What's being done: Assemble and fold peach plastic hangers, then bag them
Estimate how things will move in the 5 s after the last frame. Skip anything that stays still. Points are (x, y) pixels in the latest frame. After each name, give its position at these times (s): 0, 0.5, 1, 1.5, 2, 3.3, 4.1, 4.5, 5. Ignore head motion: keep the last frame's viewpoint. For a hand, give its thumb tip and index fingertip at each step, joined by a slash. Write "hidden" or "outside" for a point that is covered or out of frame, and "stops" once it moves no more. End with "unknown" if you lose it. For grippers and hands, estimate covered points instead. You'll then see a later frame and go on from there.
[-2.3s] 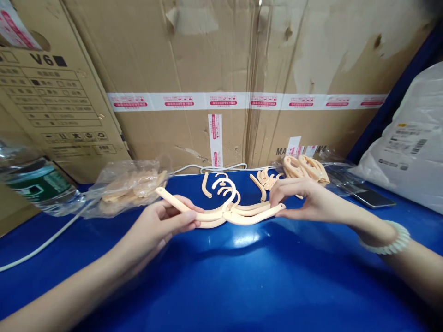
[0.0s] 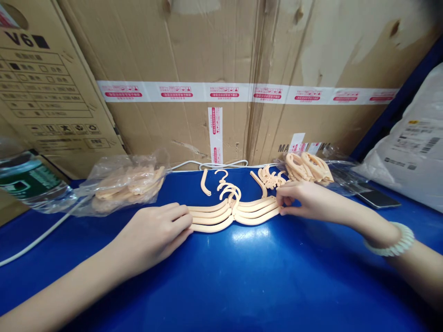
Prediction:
left hand: (189, 223)/(185, 231) (189, 223)/(184, 232) (189, 223)/(183, 231) (182, 216)/(181, 223) (176, 211)/(176, 222) (162, 211)/(186, 216) (161, 213)/(188, 214) (164, 210)/(188, 214) (160, 211)/(188, 210)
right hand: (282, 209)/(285, 210) (283, 212)/(286, 210) (289, 216)/(290, 214) (291, 220)/(294, 218) stops

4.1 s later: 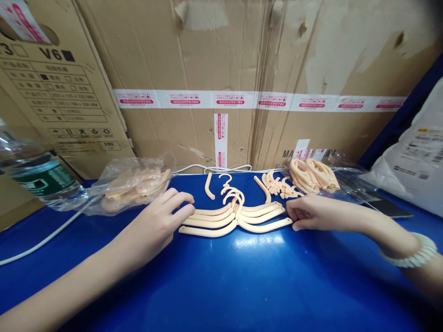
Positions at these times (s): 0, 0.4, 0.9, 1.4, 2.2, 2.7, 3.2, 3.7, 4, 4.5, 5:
curved peach hanger arm: (208, 187) (208, 187) (208, 187) (208, 187) (208, 190) (214, 224) (201, 224) (195, 248) (198, 257) (203, 264) (203, 259)
peach hanger hook: (226, 179) (226, 179) (226, 179) (226, 179) (229, 176) (276, 193) (249, 213) (259, 228) (250, 226) (256, 230) (259, 235)
left hand: (167, 215)/(192, 217) (170, 212)/(192, 216) (166, 212)/(192, 212) (170, 198)/(192, 201) (216, 198)/(219, 190) (217, 219)/(226, 224) (230, 246)/(217, 236) (231, 256)/(211, 268) (232, 260)/(216, 276) (235, 266)/(222, 287) (240, 269)/(225, 283)
right hand: (294, 227)/(299, 226) (295, 228)/(301, 226) (295, 227)/(300, 226) (266, 191)/(264, 191) (224, 183)/(226, 179) (269, 194)/(261, 192) (252, 240)/(254, 231) (246, 255)/(245, 248) (245, 253)/(242, 250) (246, 257)/(246, 253) (242, 259)/(247, 253)

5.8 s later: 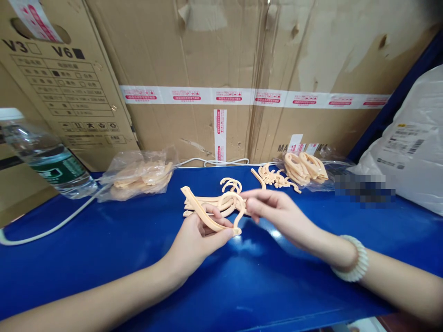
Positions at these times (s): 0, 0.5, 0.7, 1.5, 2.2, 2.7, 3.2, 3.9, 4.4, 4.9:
curved peach hanger arm: (206, 217) (204, 214) (204, 214) (203, 210) (207, 212) (209, 210) (209, 208) (209, 196) (214, 223) (212, 219)
peach hanger hook: (239, 205) (233, 201) (232, 201) (221, 207) (221, 210) (227, 208) (232, 200) (243, 169) (241, 194) (237, 192)
curved peach hanger arm: (260, 179) (259, 179) (258, 178) (246, 193) (252, 200) (257, 202) (260, 204) (265, 197) (261, 220) (256, 214)
left hand: (239, 230)/(220, 220) (236, 227)/(219, 216) (236, 226)/(218, 216) (235, 228)/(221, 220) (238, 235)/(224, 219) (237, 233)/(224, 219) (236, 230)/(223, 216) (199, 191)/(194, 189) (196, 216)/(187, 221) (194, 214)/(187, 218)
right hand: (246, 202)/(238, 202) (262, 184)/(257, 190) (260, 182)/(256, 186) (249, 209)/(252, 204) (241, 222)/(240, 216) (241, 230)/(241, 224) (241, 228)/(246, 223) (276, 199)/(278, 195) (272, 218)/(275, 218) (269, 211)/(269, 207)

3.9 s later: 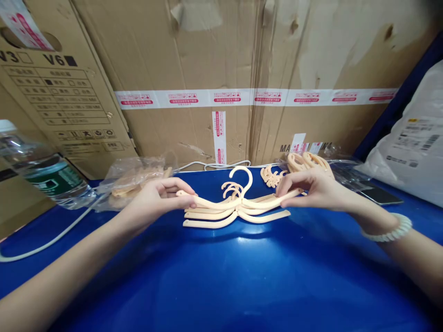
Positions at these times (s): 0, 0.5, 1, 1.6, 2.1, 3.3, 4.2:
peach folding hanger: (237, 213) (237, 213) (237, 213) (233, 198) (232, 194) (224, 183) (225, 183)
stack of peach hangers: (236, 203) (236, 203) (236, 203) (232, 191) (231, 188) (224, 177) (225, 177)
curved peach hanger arm: (210, 204) (216, 233) (214, 228) (210, 208) (216, 206) (218, 189) (207, 194)
peach hanger hook: (244, 175) (244, 201) (240, 198) (234, 185) (231, 182) (225, 172) (225, 172)
curved peach hanger arm: (269, 204) (266, 228) (260, 221) (252, 203) (249, 206) (245, 190) (247, 193)
left hand: (198, 199)/(193, 198) (196, 226)/(187, 231) (194, 223)/(187, 228) (192, 205)/(190, 212) (224, 220)/(218, 193) (220, 193)/(216, 179) (196, 202)/(202, 195)
right hand: (281, 206)/(283, 201) (277, 226)/(280, 225) (274, 218)/(273, 213) (266, 197)/(262, 200) (248, 214)/(246, 187) (263, 186)/(258, 173) (271, 193)/(263, 189)

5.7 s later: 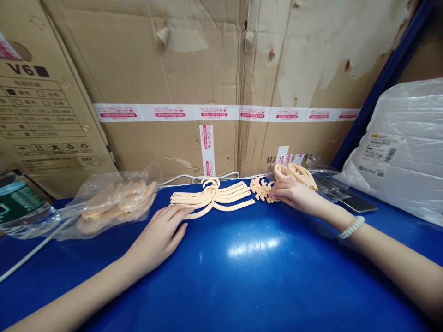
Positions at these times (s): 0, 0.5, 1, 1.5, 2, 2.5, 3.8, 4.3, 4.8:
curved peach hanger arm: (195, 215) (194, 220) (195, 220) (193, 220) (194, 220) (196, 220) (196, 221) (185, 231) (193, 238)
peach hanger hook: (213, 189) (210, 195) (214, 184) (209, 189) (208, 199) (212, 205) (212, 181) (210, 202) (213, 213)
curved peach hanger arm: (234, 207) (232, 208) (235, 216) (234, 216) (235, 217) (237, 219) (238, 214) (233, 220) (244, 231)
small peach hanger clip: hidden (279, 170) (269, 191) (269, 200) (265, 204) (266, 205) (271, 200) (272, 201) (278, 224)
left hand: (187, 223)/(196, 212) (188, 222)/(196, 219) (189, 223)/(201, 217) (187, 222)/(196, 222) (187, 222)/(197, 220) (186, 222)/(197, 223) (192, 227)/(201, 219) (173, 232)/(179, 239) (175, 235)/(178, 244)
right hand: (273, 195)/(268, 199) (283, 174)/(282, 173) (268, 196)/(270, 190) (261, 208)/(262, 206) (259, 211)/(261, 213) (259, 214)/(262, 214) (257, 210)/(266, 209) (276, 194)/(272, 193) (281, 223)/(283, 223)

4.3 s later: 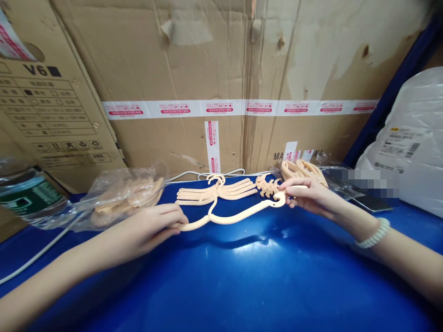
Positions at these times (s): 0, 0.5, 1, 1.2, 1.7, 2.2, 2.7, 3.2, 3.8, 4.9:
curved peach hanger arm: (191, 226) (199, 233) (198, 227) stops
peach hanger hook: (215, 198) (219, 209) (219, 203) stops
curved peach hanger arm: (239, 217) (250, 228) (249, 221) (246, 220) stops
small peach hanger clip: (279, 198) (285, 222) (283, 219) (280, 218) (279, 215) stops
left hand: (179, 227)/(185, 234) (181, 230)/(185, 238) (181, 226)/(185, 231) (179, 222)/(182, 229) (179, 223)/(181, 229) (182, 219)/(184, 220) (176, 214)/(181, 222) (179, 223)/(177, 230) (180, 215)/(178, 224) (180, 215)/(184, 218)
right hand: (284, 191)/(279, 190) (288, 220)/(290, 220) (287, 217)/(290, 217) (285, 214)/(287, 216) (286, 213)/(288, 215) (290, 208)/(284, 210) (283, 210)/(281, 208) (281, 214)/(284, 215) (282, 205)/(283, 209) (260, 201)/(256, 201)

